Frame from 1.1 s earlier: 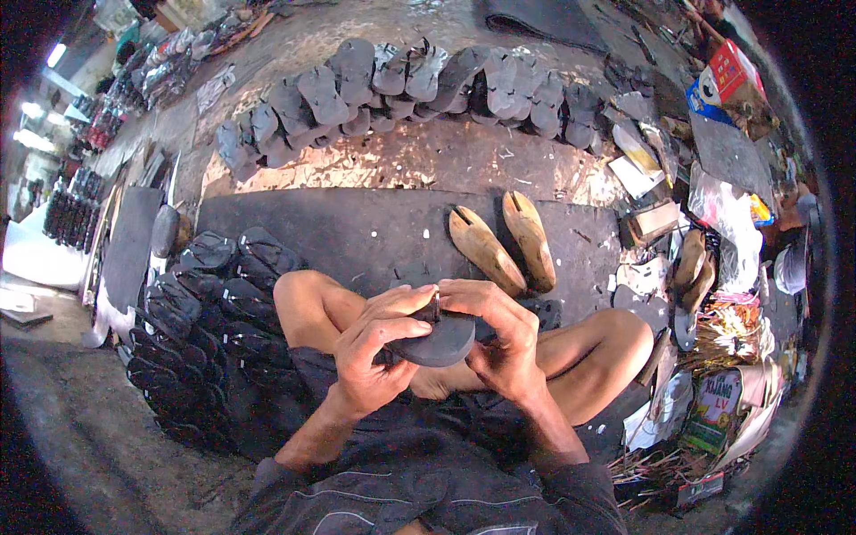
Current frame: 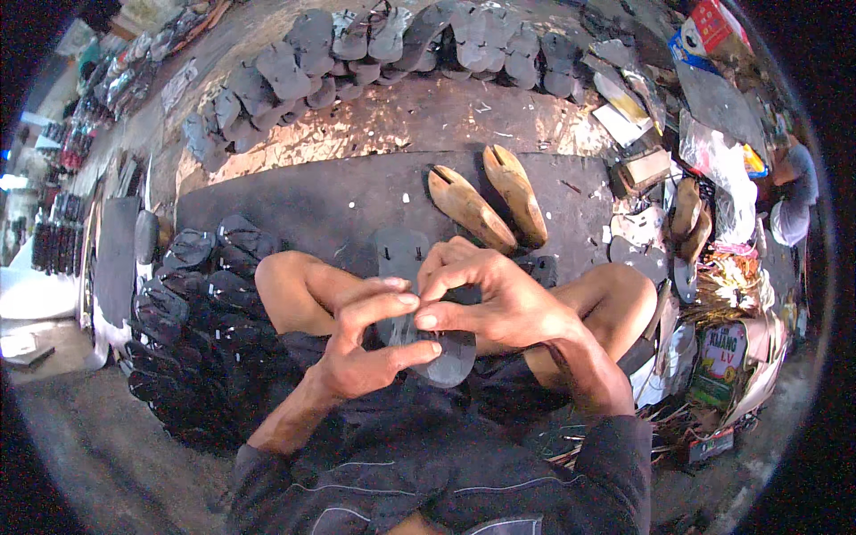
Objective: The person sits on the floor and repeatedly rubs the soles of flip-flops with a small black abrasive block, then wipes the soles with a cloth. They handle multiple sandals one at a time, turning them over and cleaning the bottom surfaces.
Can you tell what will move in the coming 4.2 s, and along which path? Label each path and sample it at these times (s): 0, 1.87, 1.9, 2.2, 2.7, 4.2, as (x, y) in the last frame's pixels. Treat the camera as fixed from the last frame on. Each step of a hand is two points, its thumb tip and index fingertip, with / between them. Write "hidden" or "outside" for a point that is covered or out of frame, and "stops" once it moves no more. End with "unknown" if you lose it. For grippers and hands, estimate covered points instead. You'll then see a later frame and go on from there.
wooden shoe last: (471, 209) (372, 295) (373, 299) (416, 263) (457, 273) (466, 209)
black flip-flop: (423, 308) (402, 268) (404, 271) (433, 228) (409, 268) (235, 327)
left hand: (422, 349)/(434, 349) (333, 295)/(383, 280) (327, 297)/(381, 279) (419, 264)/(394, 234) (400, 290)/(417, 291) (255, 341)/(250, 345)
right hand: (424, 332)/(415, 315) (441, 307)/(423, 325) (444, 317)/(426, 333) (441, 289)/(434, 268) (481, 344)/(454, 286) (505, 65)/(501, 43)

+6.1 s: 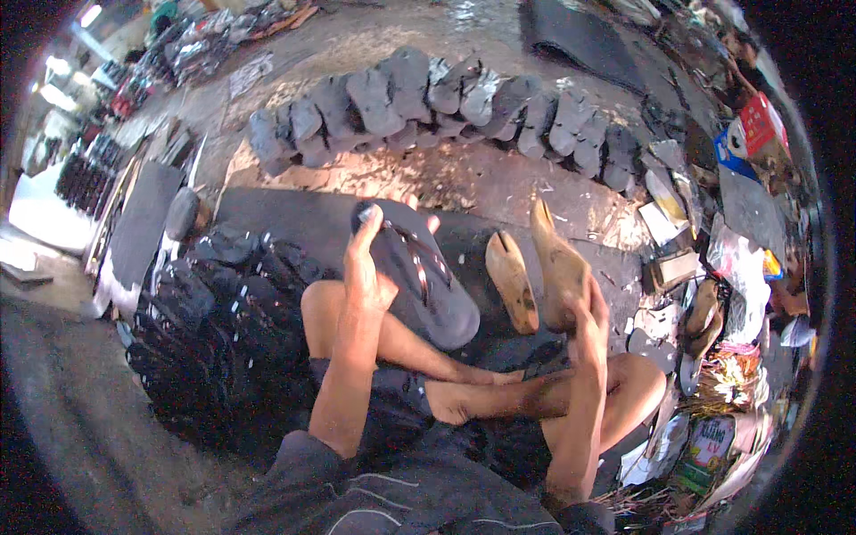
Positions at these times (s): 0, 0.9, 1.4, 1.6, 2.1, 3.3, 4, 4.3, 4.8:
wooden shoe last: (560, 267) (446, 306) (429, 345) (437, 348) (499, 313) (579, 259) stops
black flip-flop: (419, 274) (439, 294) (459, 322) (482, 320) (470, 290) (495, 316) (269, 419) hidden hidden
black flip-flop: hidden hidden hidden hidden hidden hidden hidden (444, 225) (494, 374)
left hand: (372, 210)/(383, 196) (414, 281)/(440, 265) (383, 324)/(430, 315) (407, 379)/(427, 331) (458, 331)/(460, 319) (456, 333)/(512, 333) (275, 431)/(265, 432) (359, 319)/(315, 280) (491, 384)/(498, 359)
right hand: (566, 291)/(574, 266) (463, 370)/(486, 332) (475, 355)/(460, 375) (462, 372)/(444, 363) (477, 405)/(516, 318) (486, 294)/(488, 205) (588, 118)/(596, 105) (537, 271)/(544, 256) (512, 386)/(511, 350)

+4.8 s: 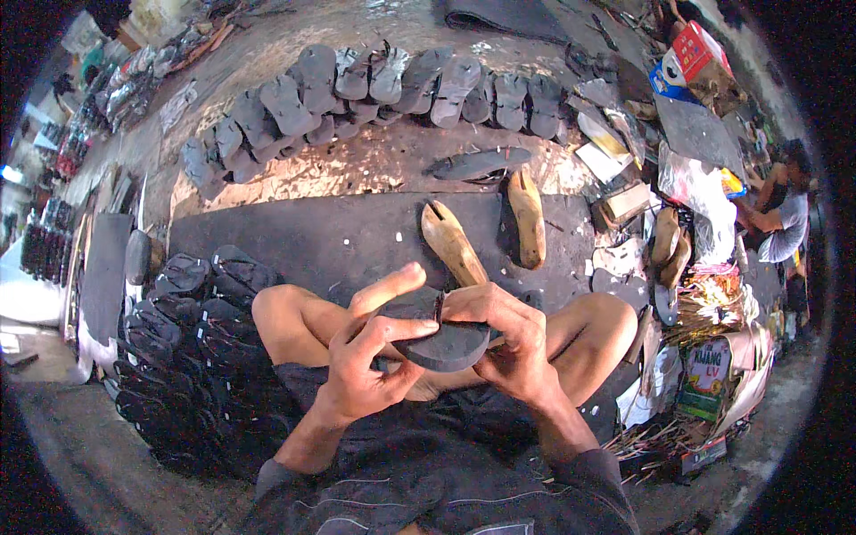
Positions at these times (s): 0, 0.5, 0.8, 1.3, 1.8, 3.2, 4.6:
wooden shoe last: (527, 217) (527, 217) (527, 217) (474, 273) (391, 291) (416, 276) hidden
black flip-flop: (436, 334) (453, 328) (393, 273) (314, 239) (345, 245) (391, 249) (419, 289)
left hand: (435, 345)/(433, 318) (432, 337)/(440, 304) (388, 290)/(389, 256) (248, 219)/(240, 205) (299, 217)/(302, 194) (420, 290)/(403, 268) (381, 325)/(435, 303)
right hand: (464, 346)/(448, 308) (459, 343)/(459, 278) (469, 260)/(477, 221) (502, 304)/(498, 282) (430, 347)/(431, 297) (403, 372)/(454, 286) (438, 266)/(430, 179)

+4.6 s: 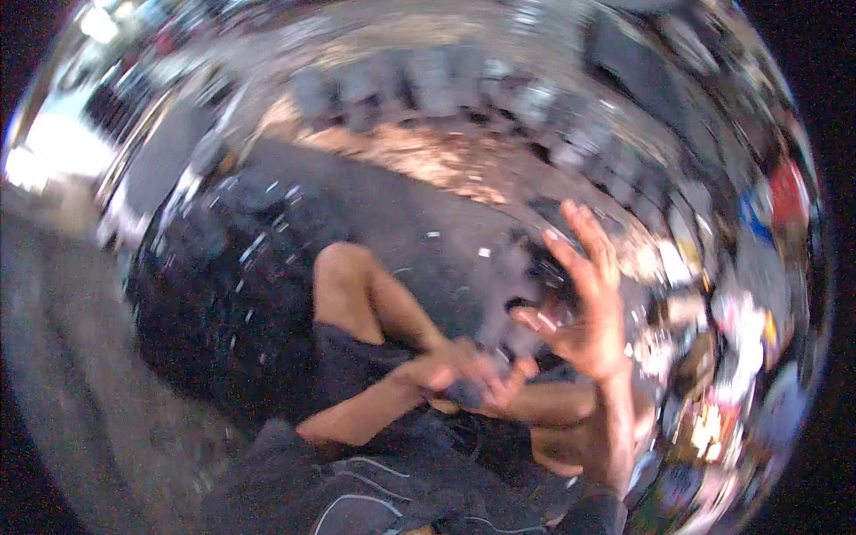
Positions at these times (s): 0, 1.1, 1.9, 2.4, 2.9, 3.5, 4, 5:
wooden shoe last: hidden (628, 306) (603, 294) (500, 335) (488, 314) (454, 331) (487, 324) (511, 304)
black flip-flop: hidden (532, 371) (479, 283) (412, 225) (477, 258) (492, 320) (545, 306) (560, 273)
left hand: (458, 339)/(511, 339) (524, 380)/(528, 344) (470, 244)/(498, 207) (379, 197)/(343, 165) (430, 207)/(449, 193) (420, 308)/(460, 312) (500, 352)/(495, 299) (472, 297)/(520, 303)
right hand: (532, 309)/(568, 234) (537, 366)/(549, 343) (601, 311)/(634, 299) (541, 367)/(523, 356) (492, 374)/(519, 333) (495, 354)/(481, 354) (479, 359)/(469, 342) (480, 384)/(561, 323)

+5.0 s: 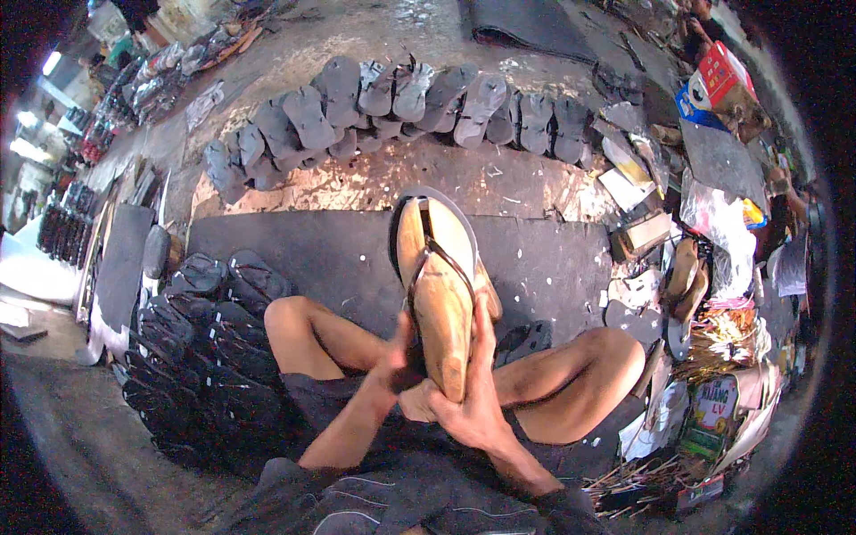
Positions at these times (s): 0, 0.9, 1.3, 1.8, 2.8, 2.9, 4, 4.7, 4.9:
wooden shoe last: (440, 297) (503, 260) (503, 260) (503, 260) (503, 260) (503, 260) (503, 260) (541, 229) (496, 270)
black flip-flop: (455, 254) (429, 294) (232, 363) (232, 367) (232, 374) stops
black flip-flop: hidden hidden hidden (522, 214) (461, 365) (464, 366) (459, 374) (374, 276) (330, 265)
left hand: (397, 305)/(452, 292) (422, 356)/(418, 335) (245, 373)/(246, 369) (294, 328)/(280, 312) (427, 365)/(435, 348) (427, 366)/(435, 350) (440, 375)/(440, 367) (314, 223)/(331, 204) (261, 241)/(256, 223)
right hand: (432, 384)/(488, 300) (429, 274)/(402, 193) (568, 134)/(564, 120) (567, 178)/(564, 157) (474, 370)/(469, 329) (473, 372)/(469, 334) (475, 380)/(469, 339) (519, 254)/(553, 233) (519, 306)/(516, 289)

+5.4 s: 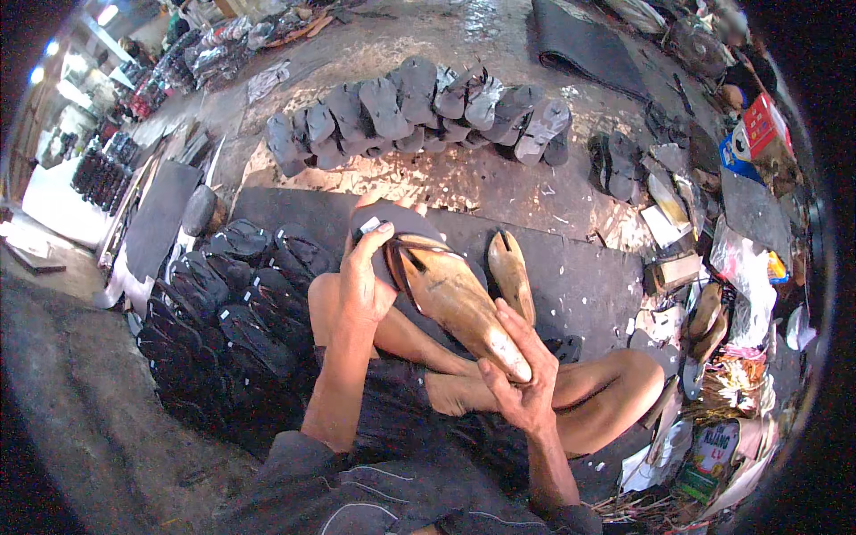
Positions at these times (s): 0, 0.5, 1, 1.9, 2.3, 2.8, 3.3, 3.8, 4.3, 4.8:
wooden shoe last: (461, 305) (453, 301) (452, 330) (536, 317) (491, 292) (576, 273) stops
black flip-flop: (421, 261) (452, 264) (484, 306) (494, 303) (496, 259) (487, 284) (283, 258) hidden hidden hidden
black flip-flop: (466, 265) (466, 265) (466, 265) (466, 265) (466, 265) (466, 265) (434, 263) (470, 301) (503, 333) (485, 309)
left hand: (391, 226)/(379, 194) (404, 253)/(432, 243) (429, 308)/(463, 311) (478, 338)/(495, 338) (462, 299)/(496, 298) (461, 292)/(507, 306) (305, 285)/(305, 283) (467, 312)/(473, 280) (480, 341)/(490, 317) (469, 333)/(474, 311)
right hand: (485, 366)/(500, 318) (457, 360)/(476, 318) (498, 344)/(480, 356) (524, 402)/(504, 334) (467, 368)/(538, 300) (551, 299)/(595, 250) (478, 303)/(502, 263) (487, 327)/(500, 280) (511, 340)/(521, 311) (505, 334)/(503, 294)

